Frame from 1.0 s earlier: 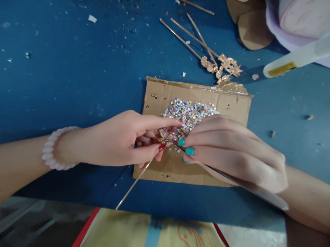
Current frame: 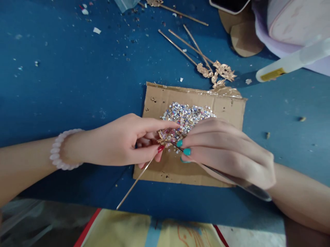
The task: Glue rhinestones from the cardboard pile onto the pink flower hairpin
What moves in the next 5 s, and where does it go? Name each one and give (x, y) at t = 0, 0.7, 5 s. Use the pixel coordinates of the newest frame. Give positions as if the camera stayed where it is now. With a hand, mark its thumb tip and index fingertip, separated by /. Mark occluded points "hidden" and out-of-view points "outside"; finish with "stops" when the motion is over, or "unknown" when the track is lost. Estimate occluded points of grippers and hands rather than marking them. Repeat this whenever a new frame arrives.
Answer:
metal tweezers: (220, 173) (222, 168) (225, 166)
right hand: (196, 162)/(186, 165) (192, 156)/(186, 159) (191, 151)/(184, 155)

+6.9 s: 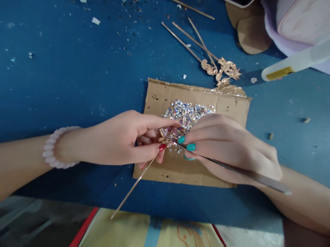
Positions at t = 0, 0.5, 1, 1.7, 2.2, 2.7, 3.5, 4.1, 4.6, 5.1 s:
pink flower hairpin: (165, 138) (165, 137) (165, 137) (164, 136) (165, 135) (163, 135) (163, 136) (161, 134) stops
metal tweezers: (231, 167) (231, 170) (229, 171) (219, 166) (225, 155) (251, 139) (233, 138) (224, 140) (220, 141) (225, 143)
left hand: (159, 148)/(184, 123) (160, 150)/(188, 124) (160, 148)/(188, 125) (158, 149)/(186, 125) (161, 146)/(186, 126) (163, 134)/(176, 129) (164, 131)/(171, 133) (162, 144)/(173, 130) (164, 138)/(173, 129) (164, 126)/(171, 130)
right hand: (189, 155)/(185, 156) (188, 155)/(187, 157) (193, 158)/(189, 164) (193, 150)/(186, 157) (193, 147)/(194, 150) (218, 130)/(219, 136) (212, 134)/(212, 138) (208, 137)/(208, 140) (205, 136)/(208, 142) (207, 139)/(207, 143)

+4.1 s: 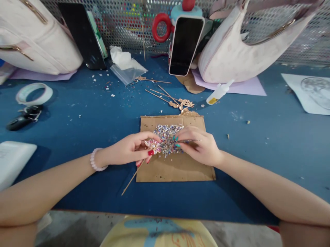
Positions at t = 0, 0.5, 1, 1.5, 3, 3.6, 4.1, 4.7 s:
metal tweezers: (186, 141) (184, 142) (186, 143) (188, 138) (195, 136) (195, 132) (186, 171) (183, 172)
left hand: (153, 153)/(160, 143) (154, 148)/(160, 143) (152, 140)/(159, 144) (153, 151)/(157, 151) (151, 149)/(155, 149) (152, 152)/(158, 154) (155, 155)/(165, 152) (156, 154)/(165, 154)
right hand: (178, 142)/(176, 143) (177, 142)/(177, 144) (177, 143)/(177, 145) (180, 140)/(180, 140) (185, 136)/(182, 137) (189, 131)/(185, 131) (170, 159)/(162, 158) (168, 158)/(161, 157)

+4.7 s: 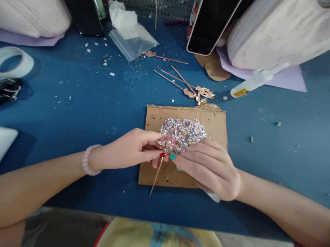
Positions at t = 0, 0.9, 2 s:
metal tweezers: (202, 187) (235, 153) (206, 120)
left hand: (164, 154)/(174, 154) (158, 152)/(161, 158) (164, 155)/(158, 165)
right hand: (182, 165)/(172, 161) (209, 139)/(199, 139) (237, 93)/(250, 76)

